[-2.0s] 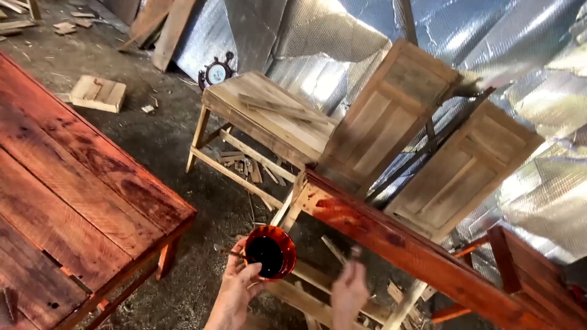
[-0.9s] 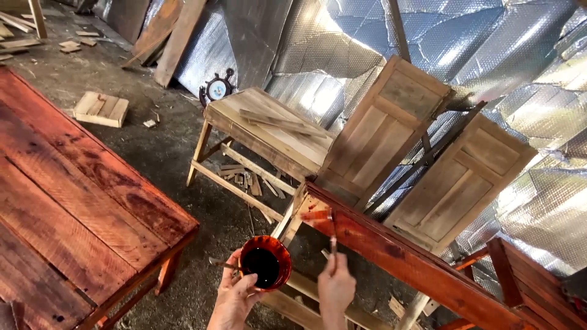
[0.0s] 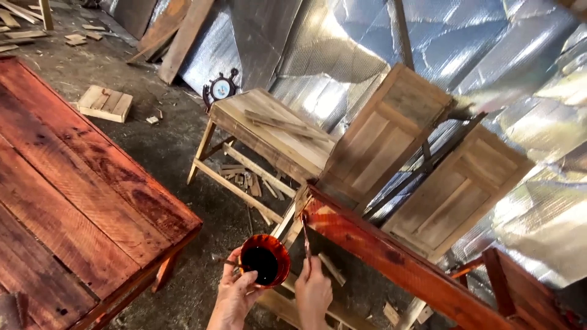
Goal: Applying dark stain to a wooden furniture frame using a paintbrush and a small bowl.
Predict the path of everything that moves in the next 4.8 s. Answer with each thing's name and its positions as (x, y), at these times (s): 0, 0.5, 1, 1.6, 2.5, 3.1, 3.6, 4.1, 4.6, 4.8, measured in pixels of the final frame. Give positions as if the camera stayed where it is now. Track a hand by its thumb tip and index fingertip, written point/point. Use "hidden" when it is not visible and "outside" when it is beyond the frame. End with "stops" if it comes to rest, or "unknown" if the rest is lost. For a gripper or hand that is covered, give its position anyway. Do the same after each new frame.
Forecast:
small red bowl of dark stain: (264, 261) (268, 261) (266, 261) (266, 262) (243, 249) (244, 250) (243, 249) (244, 250) (248, 251) (250, 252)
stain-soaked paintbrush: (306, 240) (331, 234) (329, 235) (314, 232) (297, 233) (302, 226) (294, 241) (300, 237) (333, 252) (310, 243)
thin brush with pale bristles: (229, 262) (237, 263) (234, 263) (233, 262) (207, 256) (206, 258) (206, 256) (208, 257) (211, 258) (214, 259)
left hand: (257, 271)/(243, 249) (262, 271)/(247, 247) (258, 275)/(244, 250) (259, 274)/(244, 249) (235, 261)/(220, 242) (239, 264)/(222, 242) (236, 263)/(221, 241) (238, 263)/(223, 242) (241, 263)/(225, 242) (243, 267)/(227, 245)
right hand: (306, 263)/(308, 263) (327, 253)/(323, 255) (327, 256)/(323, 256) (312, 251)/(306, 257) (290, 253)/(283, 257) (289, 250)/(286, 248) (286, 265)/(279, 266) (295, 259)/(292, 258) (325, 272)/(322, 268) (309, 263)/(306, 265)

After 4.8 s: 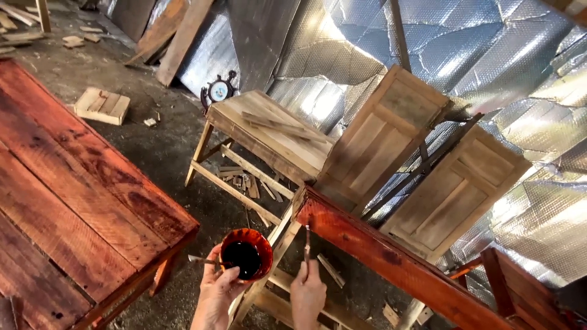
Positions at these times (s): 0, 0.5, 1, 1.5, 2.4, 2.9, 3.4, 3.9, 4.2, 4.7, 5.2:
small red bowl of dark stain: (246, 255) (252, 257) (251, 257) (250, 257) (256, 260) (254, 260) (263, 266) (276, 273) stops
stain-soaked paintbrush: (307, 246) (339, 249) (323, 254) (324, 257) (330, 251) (354, 266) (362, 281) (388, 293) (345, 257) (334, 264) (358, 271)
thin brush with pale bristles: (209, 261) (215, 263) (213, 261) (212, 263) (218, 265) (216, 264) (223, 268) (235, 272) stops
left hand: (239, 270)/(223, 247) (245, 269)/(230, 247) (244, 271)/(229, 247) (242, 270)/(226, 247) (248, 276)/(233, 250) (247, 274)/(231, 250) (254, 279)/(242, 255) (268, 288)/(255, 259) (268, 288)/(255, 259) (271, 288)/(256, 258) (268, 283)/(254, 258)
right hand: (306, 265)/(303, 268) (336, 268)/(334, 270) (322, 276)/(321, 278) (325, 279)/(321, 281) (330, 274)/(328, 270) (345, 285)/(340, 285) (356, 299)/(350, 299) (376, 304)/(367, 305) (346, 275)/(341, 275) (337, 287)/(334, 288) (359, 292)/(346, 288)

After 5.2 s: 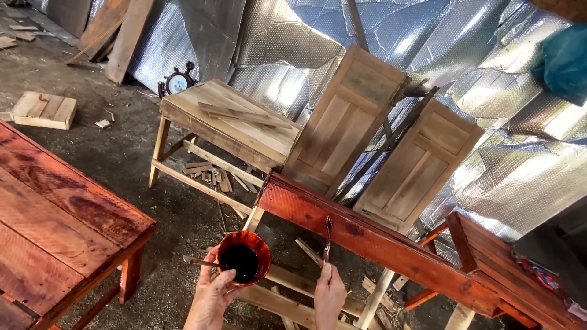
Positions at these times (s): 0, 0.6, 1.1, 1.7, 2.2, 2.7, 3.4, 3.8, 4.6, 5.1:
small red bowl of dark stain: (244, 258) (243, 259) (245, 260) (242, 260) (240, 258) (239, 259) (224, 254) (221, 254) (213, 247) (218, 249)
stain-soaked paintbrush: (327, 247) (301, 241) (378, 269) (307, 247) (320, 252) (344, 259) (288, 216) (275, 207) (269, 235) (276, 208)
thin brush with pale bristles: (204, 262) (203, 265) (206, 265) (201, 265) (199, 263) (198, 264) (184, 262) (181, 263) (172, 258) (177, 260)
left hand: (236, 270)/(220, 248) (235, 273)/(219, 249) (238, 273)/(221, 251) (234, 273)/(217, 249) (232, 272)/(217, 247) (231, 271)/(215, 249) (216, 267)/(200, 246) (213, 266)/(197, 246) (206, 260)/(189, 241) (209, 264)/(193, 243)
right hand: (329, 265)/(318, 264) (304, 260)/(295, 268) (371, 285)/(357, 293) (307, 264)/(301, 266) (319, 268)/(315, 266) (336, 273)/(325, 280) (288, 235)/(278, 244) (276, 225)/(271, 241) (274, 251)/(266, 261) (280, 227)/(276, 235)

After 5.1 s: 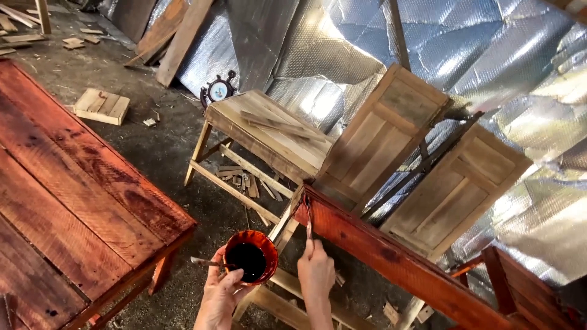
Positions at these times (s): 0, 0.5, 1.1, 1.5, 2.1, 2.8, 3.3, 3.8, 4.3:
small red bowl of dark stain: (250, 258) (253, 259) (251, 259) (252, 259) (253, 260) (256, 261) (250, 257) (254, 260) (265, 268)
stain-soaked paintbrush: (309, 223) (310, 219) (302, 238) (301, 245) (308, 237) (309, 218) (308, 242) (309, 244) (402, 313)
thin brush with pale bristles: (212, 263) (215, 264) (214, 264) (215, 264) (215, 264) (219, 266) (212, 263) (215, 265) (224, 269)
left hand: (242, 271)/(228, 248) (245, 273)/(229, 249) (244, 272)/(228, 249) (246, 272)/(230, 249) (246, 274)/(229, 250) (251, 275)/(234, 251) (243, 272)/(227, 247) (248, 277)/(232, 252) (256, 279)/(243, 255)
right hand: (312, 242)/(307, 249) (315, 238)/(315, 246) (307, 257)/(306, 264) (304, 264)/(302, 269) (312, 255)/(307, 259) (314, 237)/(315, 241) (313, 263)/(311, 267) (313, 264)/(310, 269) (394, 319)/outside

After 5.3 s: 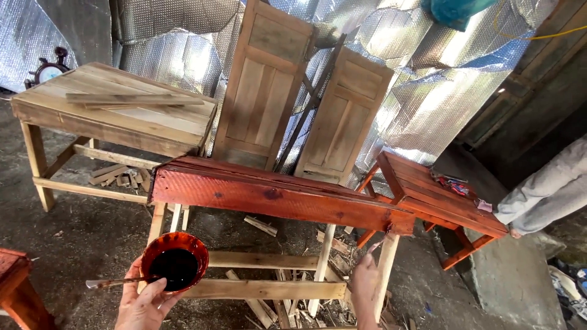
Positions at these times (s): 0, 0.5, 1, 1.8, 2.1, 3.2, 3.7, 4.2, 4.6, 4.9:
small red bowl of dark stain: (175, 263) (190, 262) (202, 265) (197, 265) (199, 261) (198, 264) (197, 264) (203, 263) (195, 262) (192, 265)
stain-soaked paintbrush: (378, 244) (378, 245) (386, 246) (366, 237) (331, 229) (314, 232) (319, 242) (288, 236) (335, 235) (352, 239)
thin brush with pale bristles: (117, 281) (135, 277) (156, 276) (147, 279) (151, 274) (151, 277) (151, 277) (156, 275) (146, 275) (142, 279)
left hand: (164, 279)/(146, 258) (181, 279)/(160, 256) (192, 279)/(170, 257) (187, 280)/(166, 259) (190, 276)/(168, 256) (189, 277)/(168, 257) (188, 277)/(168, 255) (193, 277)/(172, 255) (186, 278)/(164, 257) (182, 278)/(162, 258)
right hand: (366, 259)/(353, 264) (371, 255)/(359, 261) (374, 261)/(362, 264) (359, 240)/(349, 243) (323, 241)/(312, 245) (315, 246)/(311, 248) (319, 258)/(311, 262) (289, 251)/(284, 260) (318, 261)/(322, 260) (353, 251)/(343, 264)

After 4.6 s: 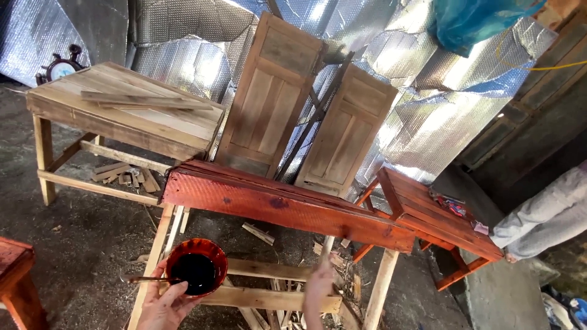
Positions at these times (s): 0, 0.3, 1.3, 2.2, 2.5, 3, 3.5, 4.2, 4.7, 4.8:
small red bowl of dark stain: (196, 269) (193, 271) (202, 272) (206, 272) (205, 274) (209, 274) (205, 273) stops
stain-soaked paintbrush: (334, 249) (351, 254) (384, 263) (389, 256) (408, 251) (408, 247) (417, 258) (410, 261) (399, 255) (404, 258)
thin brush with pale bristles: (148, 279) (143, 283) (156, 282) (160, 281) (159, 282) (163, 280) (159, 280) stops
left hand: (186, 284)/(166, 261) (182, 284)/(164, 263) (191, 286)/(174, 263) (195, 286)/(176, 263) (193, 285)/(177, 264) (198, 286)/(181, 263) (194, 286)/(178, 264) stops
right hand: (315, 275)/(320, 273) (351, 266)/(341, 279) (380, 277)/(366, 287) (381, 269)/(368, 279) (402, 259)/(396, 271) (403, 260)/(397, 264) (412, 272)/(403, 277) (405, 280)/(399, 280) (390, 270)/(381, 271) (397, 267)/(385, 271)

